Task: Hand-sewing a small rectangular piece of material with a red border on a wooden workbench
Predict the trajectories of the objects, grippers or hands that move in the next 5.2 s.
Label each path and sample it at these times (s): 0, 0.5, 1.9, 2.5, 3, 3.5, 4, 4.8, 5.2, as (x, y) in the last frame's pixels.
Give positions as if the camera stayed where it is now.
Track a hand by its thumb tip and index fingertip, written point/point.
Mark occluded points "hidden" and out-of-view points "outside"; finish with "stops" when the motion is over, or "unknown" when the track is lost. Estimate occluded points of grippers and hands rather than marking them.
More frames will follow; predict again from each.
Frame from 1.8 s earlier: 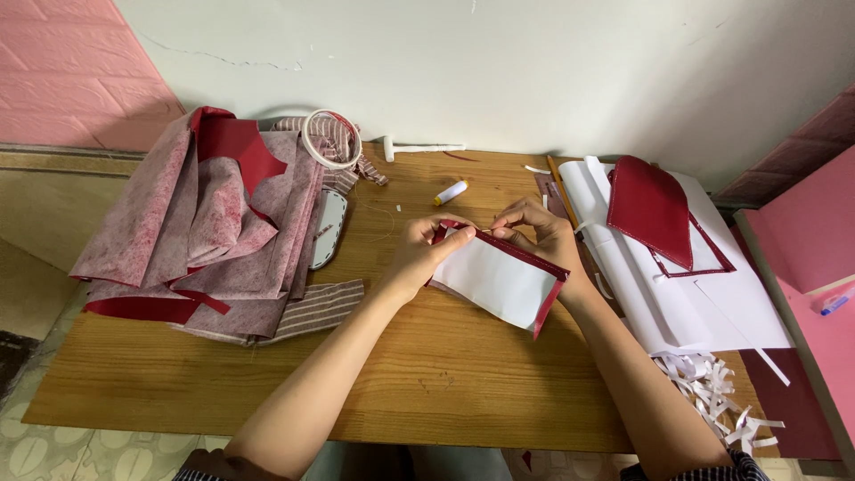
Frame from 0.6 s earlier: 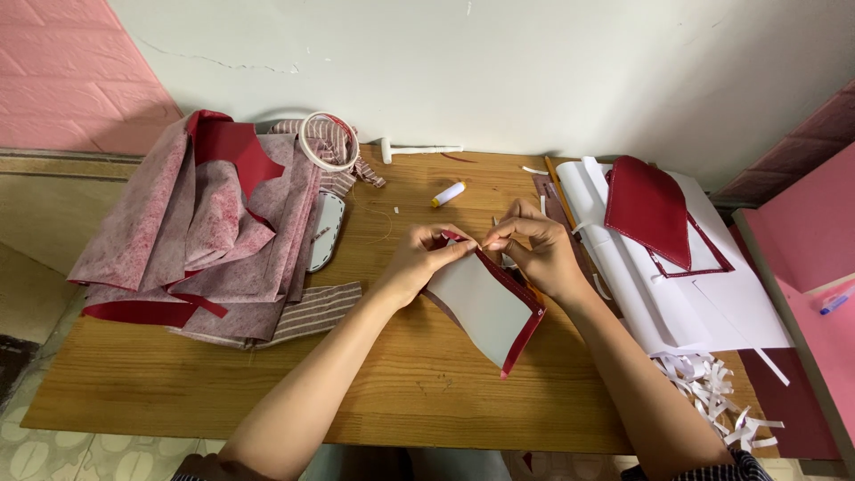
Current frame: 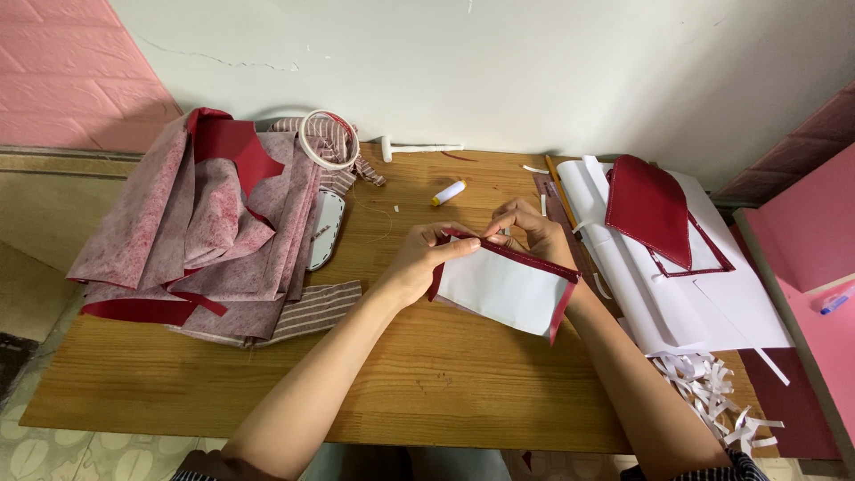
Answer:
white rectangular piece with red border: (502, 285) (502, 287) (481, 221) (488, 237) (484, 230) (496, 231) (490, 230) (480, 267) (480, 260)
right hand: (487, 236)/(486, 233) (485, 238)/(486, 239) (501, 197)/(509, 198) (513, 212)/(518, 213) (507, 205)/(510, 206) (518, 203)/(520, 204) (524, 206)/(519, 212) (487, 240)/(478, 227) (508, 238)/(512, 233)

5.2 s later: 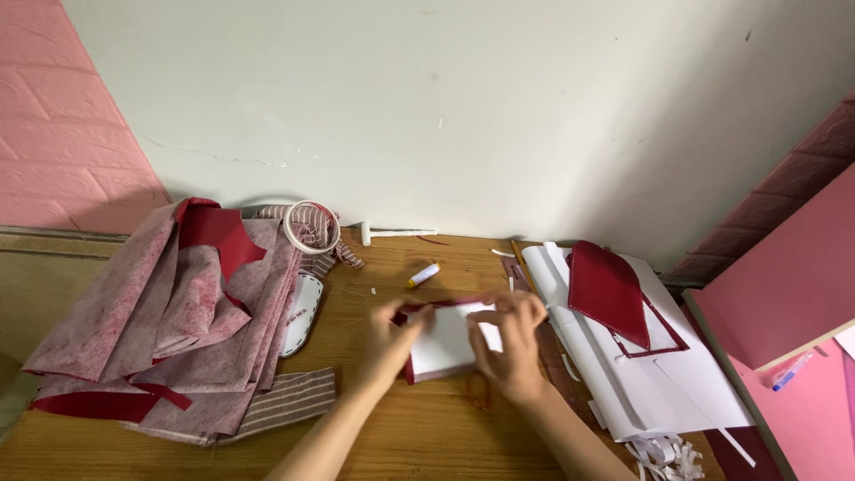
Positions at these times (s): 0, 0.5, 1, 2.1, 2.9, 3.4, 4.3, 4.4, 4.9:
white rectangular piece with red border: (448, 339) (435, 301) (457, 323) (468, 315) (457, 317) (475, 364) (457, 331) (466, 344) (472, 344)
sewing needle with thread: hidden (550, 285) (449, 311) hidden hidden (458, 315) (468, 299) (469, 298) (474, 290)
left hand: (432, 310)/(432, 309) (409, 293)/(405, 289) (443, 310)/(441, 300) (442, 329)/(452, 321) (427, 299)/(426, 294) (458, 320)/(454, 316) (429, 300)/(425, 303) (442, 305)/(440, 305) (437, 303)/(438, 298)
right hand: (472, 318)/(475, 313) (595, 276)/(593, 273) (450, 322)/(448, 314) (460, 322)/(457, 315) (504, 289)/(486, 303) (464, 311)/(460, 322) (600, 265)/(595, 261) (553, 270)/(543, 265) (486, 302)/(481, 296)

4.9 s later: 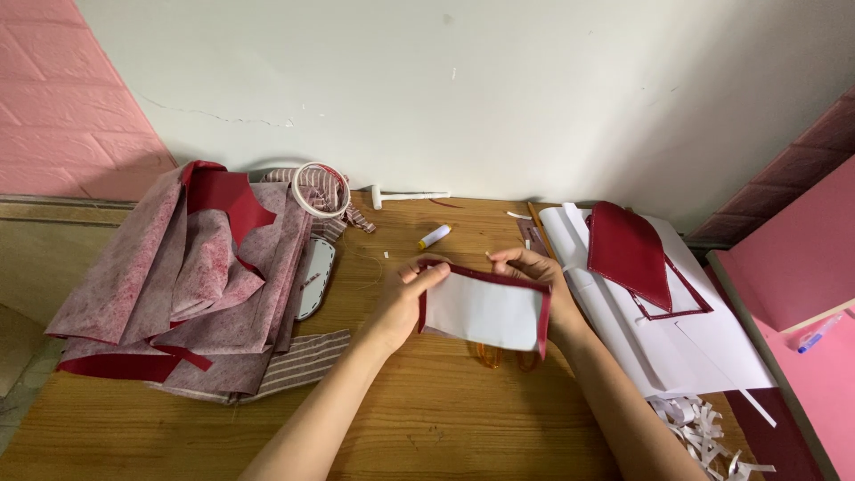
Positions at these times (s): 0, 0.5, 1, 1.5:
white rectangular piece with red border: (485, 309) (487, 323) (486, 325) (480, 352)
sewing needle with thread: (488, 254) (472, 275) (473, 280) (475, 295)
left hand: (450, 267)/(450, 262) (466, 280)/(465, 277) (465, 282)/(466, 279) (471, 298)/(474, 296)
right hand: (500, 266)/(495, 260) (477, 277)/(475, 274) (478, 280)/(476, 279) (478, 289)/(479, 292)

